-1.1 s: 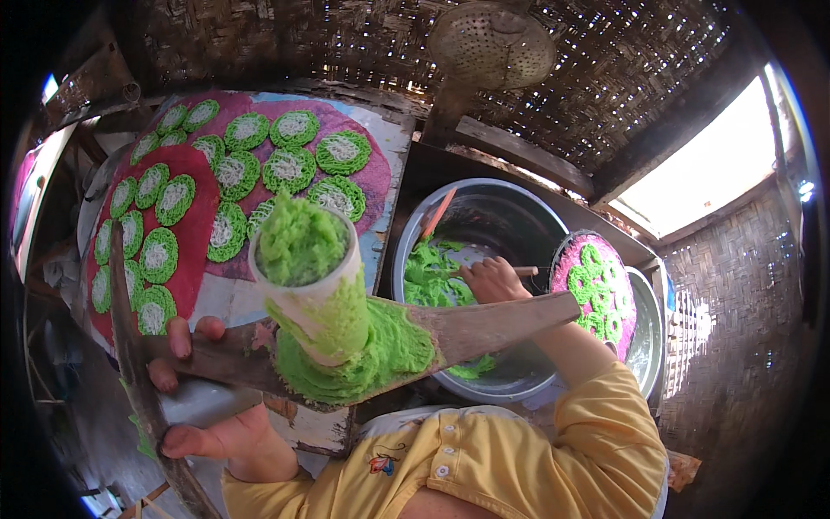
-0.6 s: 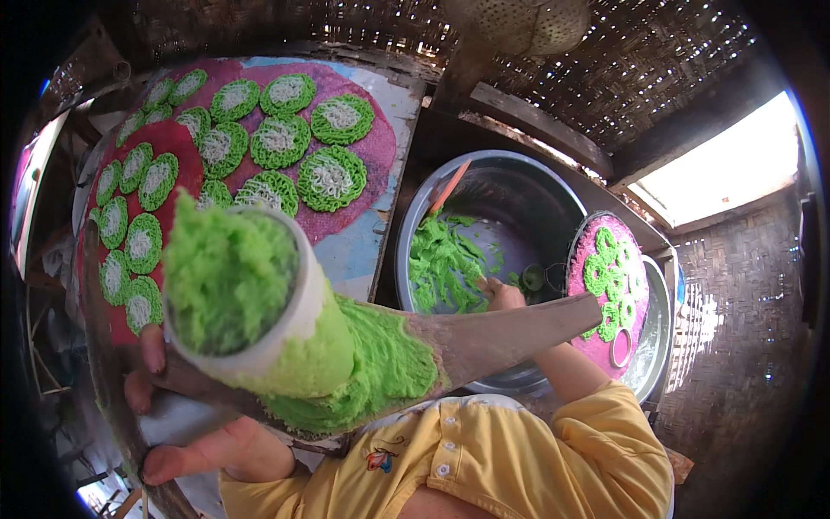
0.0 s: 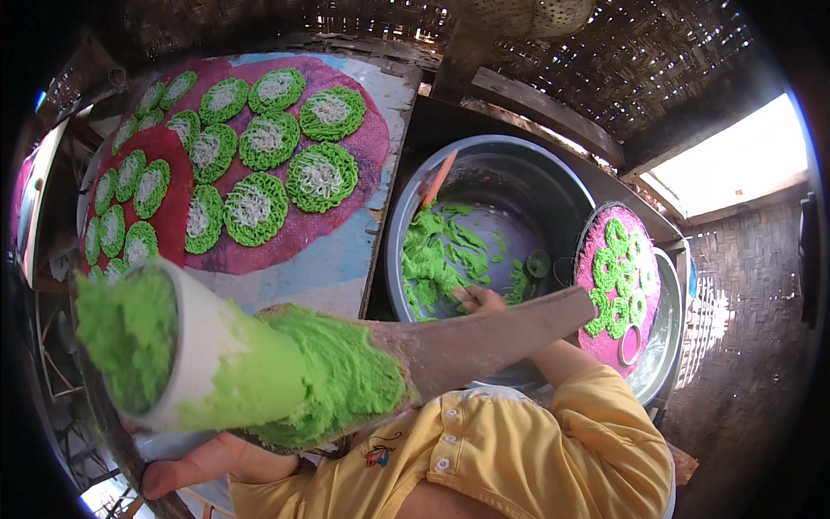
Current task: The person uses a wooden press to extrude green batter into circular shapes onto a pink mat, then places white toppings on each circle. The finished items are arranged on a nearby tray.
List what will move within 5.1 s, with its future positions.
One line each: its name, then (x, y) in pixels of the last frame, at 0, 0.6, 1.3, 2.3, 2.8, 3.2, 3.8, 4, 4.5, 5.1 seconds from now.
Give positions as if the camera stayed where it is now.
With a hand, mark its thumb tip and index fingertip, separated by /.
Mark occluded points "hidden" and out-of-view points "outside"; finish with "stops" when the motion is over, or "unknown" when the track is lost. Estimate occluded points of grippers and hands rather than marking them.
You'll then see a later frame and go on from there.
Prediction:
wooden press plunger with white tube: (311, 374) (305, 335) hidden (502, 442) (499, 463) (514, 458) (549, 407) (572, 392) (550, 410) (499, 403)
wooden press holder with metal cylinder: (117, 435) (136, 428) (481, 464) (501, 411) (528, 421) (549, 416) (527, 389) (561, 366) (535, 369) (388, 383)
batter-coated wooden spatula: (455, 297) (458, 303) (598, 407) (667, 440) (645, 432) (627, 444) (706, 375) (603, 378) (604, 411) (576, 330)
left hand: (144, 488)/(123, 394) (155, 473)/(133, 385) (478, 474)/(487, 439) (507, 424)/(515, 387) (533, 431)/(533, 401) (549, 427)/(556, 402) (546, 394)/(543, 364) (573, 379)/(568, 332) (560, 379)/(561, 335) (448, 375)/(434, 349)
right hand: (463, 303)/(464, 297) (464, 308)/(461, 319) (646, 428)/(593, 423) (684, 433)/(703, 433) (675, 435)/(678, 406) (632, 453)/(637, 429) (692, 404)/(703, 389) (612, 401)/(614, 383) (622, 410)/(635, 406) (590, 368)/(589, 347)

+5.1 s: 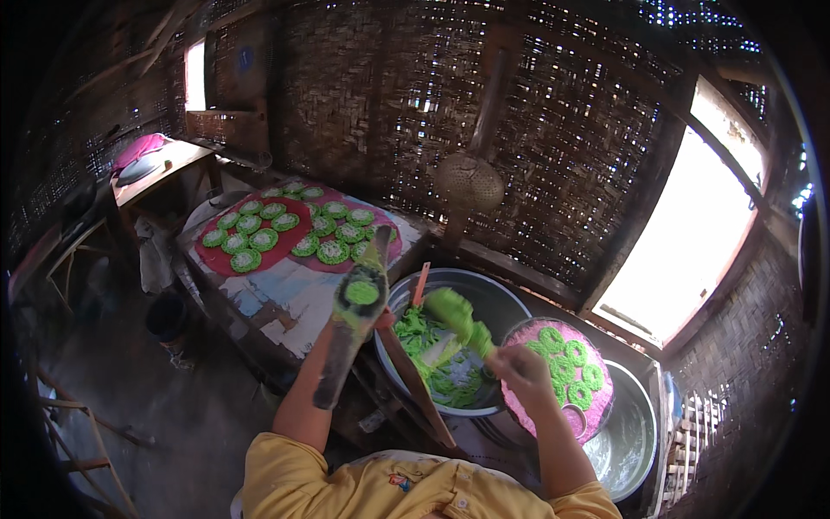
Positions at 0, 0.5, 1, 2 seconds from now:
wooden press plunger with white tube: (415, 370) (424, 377) (543, 393) (653, 445)
wooden press holder with metal cylinder: (359, 298) (316, 297) (449, 374) (596, 461)
batter-coated wooden spatula: (472, 332) hidden hidden (534, 346)
left hand: (386, 310)/(384, 293) (345, 335)/(357, 311) (457, 400)/(468, 371) (630, 351)/(668, 293)
right hand: (491, 371)/(493, 363) (472, 362)/(417, 371) (520, 425)/(555, 355) (662, 472)/(591, 479)

